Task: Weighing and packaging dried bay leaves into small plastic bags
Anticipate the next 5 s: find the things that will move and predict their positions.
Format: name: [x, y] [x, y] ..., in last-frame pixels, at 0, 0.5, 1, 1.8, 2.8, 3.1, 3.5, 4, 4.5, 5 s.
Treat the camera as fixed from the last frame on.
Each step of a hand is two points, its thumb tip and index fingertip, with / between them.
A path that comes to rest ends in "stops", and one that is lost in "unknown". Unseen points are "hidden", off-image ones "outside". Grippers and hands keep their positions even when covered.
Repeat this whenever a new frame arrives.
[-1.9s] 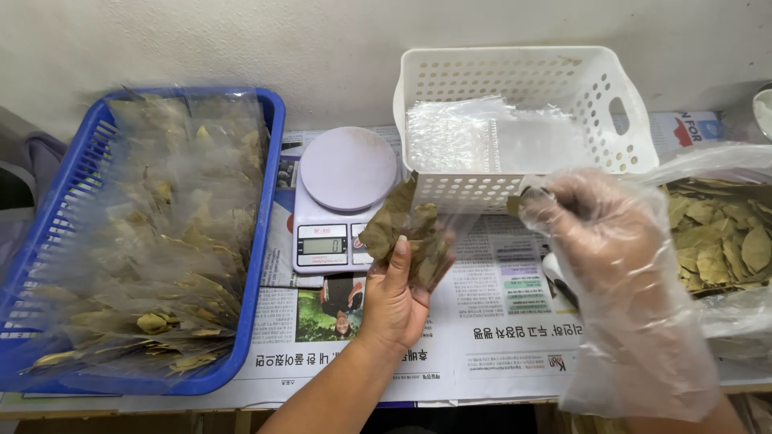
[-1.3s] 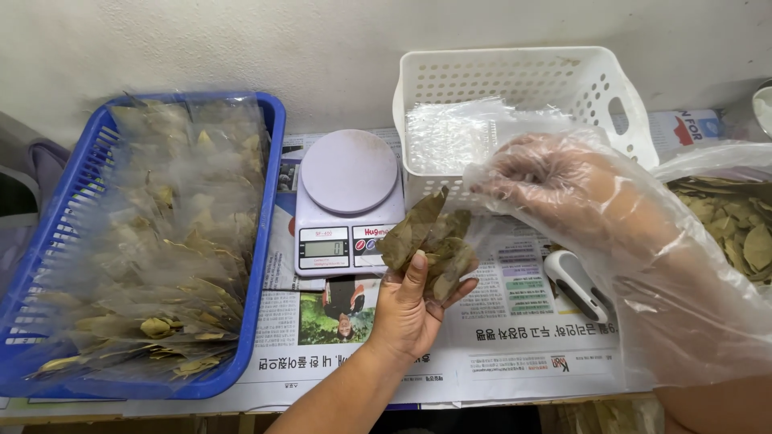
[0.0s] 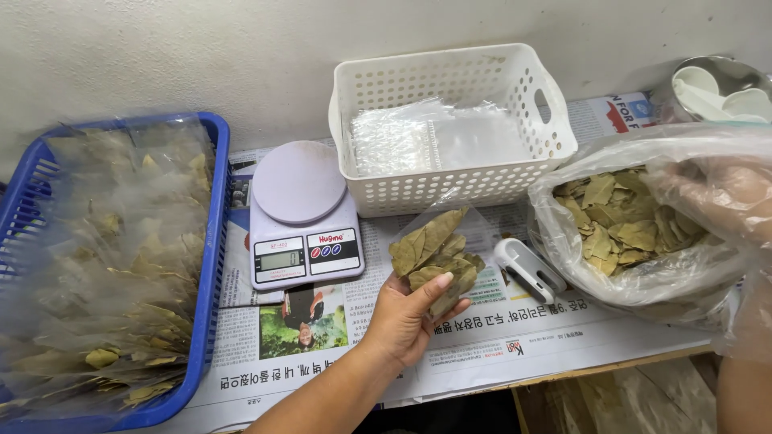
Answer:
small clear bag filled with bay leaves: [437, 253] [434, 255] [433, 257] [428, 261] [265, 166] [281, 166] [298, 173] [307, 175] [303, 180] [296, 183]
left hand: [448, 279]/[438, 256] [445, 283]/[440, 259] [442, 282]/[438, 259] [442, 288]/[439, 255] [292, 323]/[244, 289] [289, 331]/[235, 296] [307, 345]/[241, 289] [302, 327]/[237, 273] [365, 280]/[310, 218] [369, 260]/[314, 211]
right hand: [670, 168]/[651, 182] [647, 197]/[649, 204] [595, 246]/[581, 226] [490, 225]/[496, 218] [280, 132]/[278, 140] [271, 141]/[270, 136] [328, 112]/[340, 108] [293, 160]/[329, 133] [283, 151]/[299, 145] [278, 162]/[301, 146]

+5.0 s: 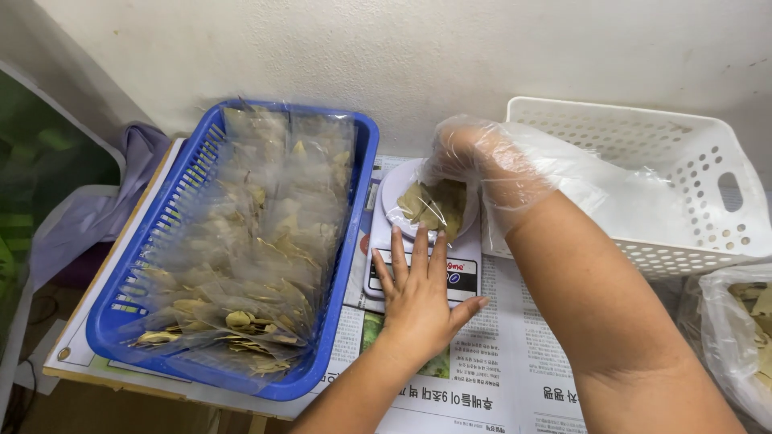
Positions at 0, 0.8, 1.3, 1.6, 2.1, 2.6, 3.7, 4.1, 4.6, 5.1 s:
small clear bag filled with bay leaves: [432, 203] [451, 256] [457, 265] [405, 194] [368, 152] [292, 177] [325, 163] [333, 163] [324, 161] [324, 161]
left hand: [488, 298]/[441, 234] [457, 274]/[447, 253] [423, 356]/[368, 293] [254, 235]/[274, 201] [345, 227]/[335, 161] [300, 242]/[301, 243] [321, 155]/[326, 164] [338, 156]/[347, 139] [507, 151]/[533, 160] [580, 201]/[588, 181]
right hand: [424, 180]/[445, 169] [450, 264]/[451, 233] [508, 242]/[505, 261] [474, 173]/[466, 172] [424, 135]/[430, 142] [308, 139]/[327, 162] [340, 224]/[345, 211] [348, 216]/[342, 170] [734, 319]/outside unknown

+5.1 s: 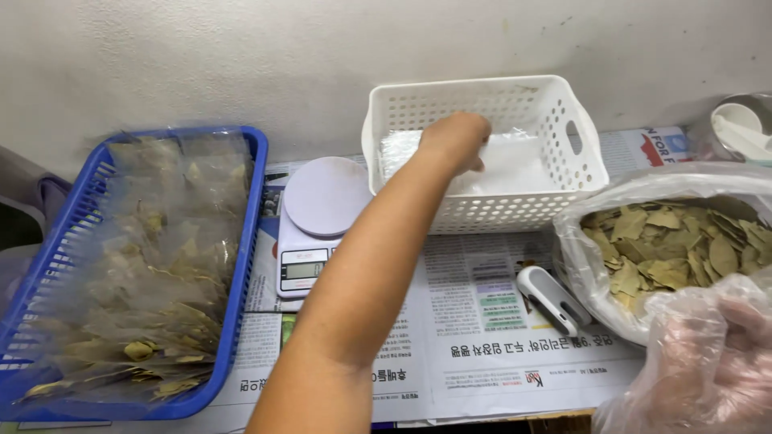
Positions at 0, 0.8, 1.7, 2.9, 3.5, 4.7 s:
small clear plastic bag: [497, 163] [550, 118] [457, 279] [469, 298] [612, 246] [583, 236]
left hand: [473, 171]/[477, 150] [500, 137]/[512, 140] [440, 291]/[434, 293] [435, 280]/[447, 305] [584, 229]/[586, 247] [536, 211]/[547, 232]

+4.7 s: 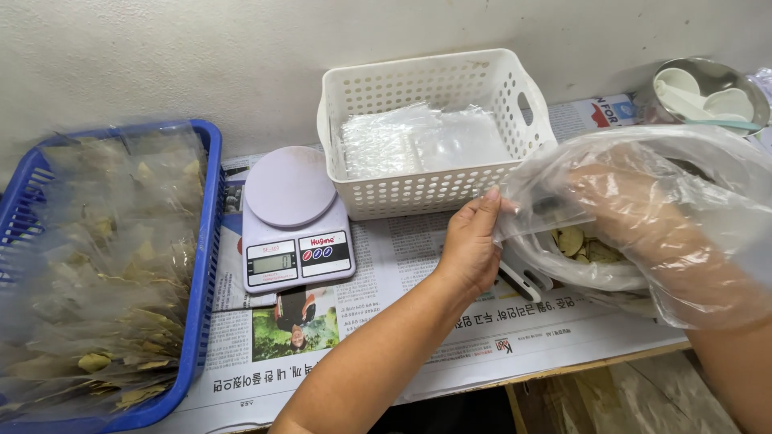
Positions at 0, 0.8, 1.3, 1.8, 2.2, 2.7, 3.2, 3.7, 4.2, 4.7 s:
small clear plastic bag: [543, 207] [489, 232] [462, 241] [460, 242] [464, 243] [459, 244] [458, 242] [471, 233] [498, 224] [562, 215]
left hand: [497, 186]/[509, 206] [454, 215]/[470, 229] [426, 227]/[444, 238] [425, 229]/[445, 240] [429, 232]/[446, 243] [425, 235]/[444, 252] [424, 235]/[445, 253] [437, 242]/[453, 253] [453, 244]/[461, 219] [535, 228]/[535, 205]
right hand: [208, 291]/[186, 234] [620, 179]/[611, 154] [604, 208]/[583, 191] [573, 197]/[572, 173] [599, 188]/[604, 191] [605, 226]/[600, 218] [581, 233]/[573, 222] [532, 216]/[530, 227] [533, 219]/[537, 211] [639, 201]/[642, 174]

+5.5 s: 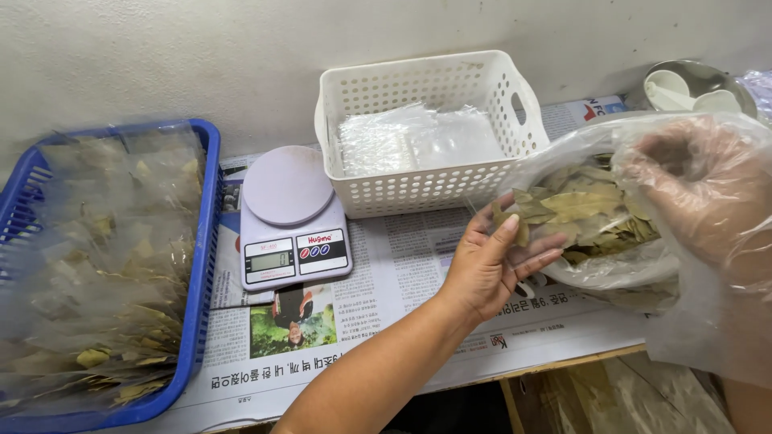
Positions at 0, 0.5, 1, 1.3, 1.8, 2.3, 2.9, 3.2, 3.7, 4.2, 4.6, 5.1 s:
small clear plastic bag: [549, 211] [446, 229] [446, 231] [470, 232] [527, 215] [529, 212] [510, 213] [487, 222] [466, 221] [454, 222] [462, 219] [430, 224]
small bunch of dried bay leaves: hidden hidden hidden [587, 163] [613, 156] [576, 175] [532, 207] hidden hidden hidden hidden hidden
left hand: [515, 221]/[513, 200] [410, 221]/[421, 198] [409, 228]/[430, 221] [431, 227]/[446, 229] [479, 210]/[492, 215] [488, 215]/[508, 212] [464, 214]/[489, 206] [482, 232]/[505, 217] [468, 244]/[496, 236] [471, 249]/[502, 247] [470, 255]/[482, 248] [438, 224]/[427, 209]
right hand: [619, 168]/[633, 152] [599, 186]/[574, 173] [567, 205]/[557, 195] [592, 185]/[599, 166] [616, 168]/[628, 174] [571, 180]/[580, 174] [585, 199]/[568, 178] [541, 207]/[522, 196] [526, 223]/[470, 216] [525, 226]/[478, 207] [525, 207]/[505, 188] [579, 192]/[589, 195]

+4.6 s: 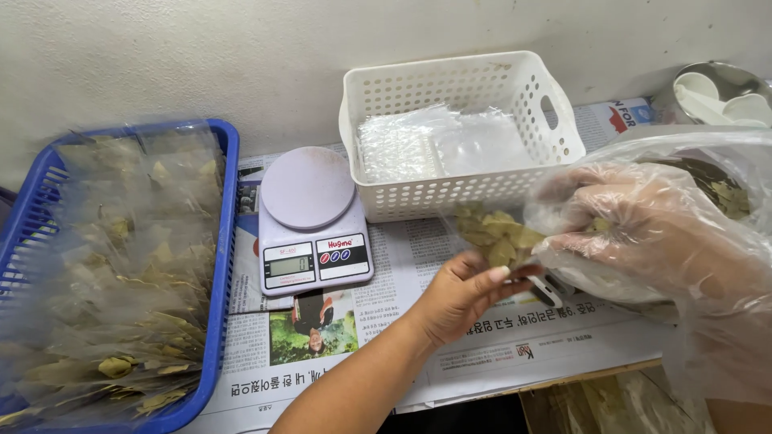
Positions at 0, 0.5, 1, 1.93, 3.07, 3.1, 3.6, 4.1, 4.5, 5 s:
small clear plastic bag: [497, 235] [458, 237] [477, 247] [477, 248] [497, 262] [497, 261] [498, 264] [504, 264] stops
bunch of long dried bay leaves: hidden hidden hidden hidden hidden hidden [651, 190] [671, 206] [696, 187] [645, 191]
left hand: [505, 274]/[517, 266] [467, 238]/[454, 221] [490, 261]/[475, 234] [490, 259]/[475, 235] [503, 278]/[496, 250] [502, 276]/[496, 248] [508, 280]/[499, 255] [511, 280]/[504, 257] [508, 278]/[508, 253] [506, 274]/[507, 253]
right hand: [568, 226]/[543, 205] [621, 210]/[629, 213] [596, 218]/[596, 210] [612, 197]/[605, 176] [642, 201]/[629, 173] [640, 205]/[624, 172] [655, 184]/[652, 147] [690, 212]/[688, 199] [711, 196]/[715, 176] [646, 202]/[653, 174]

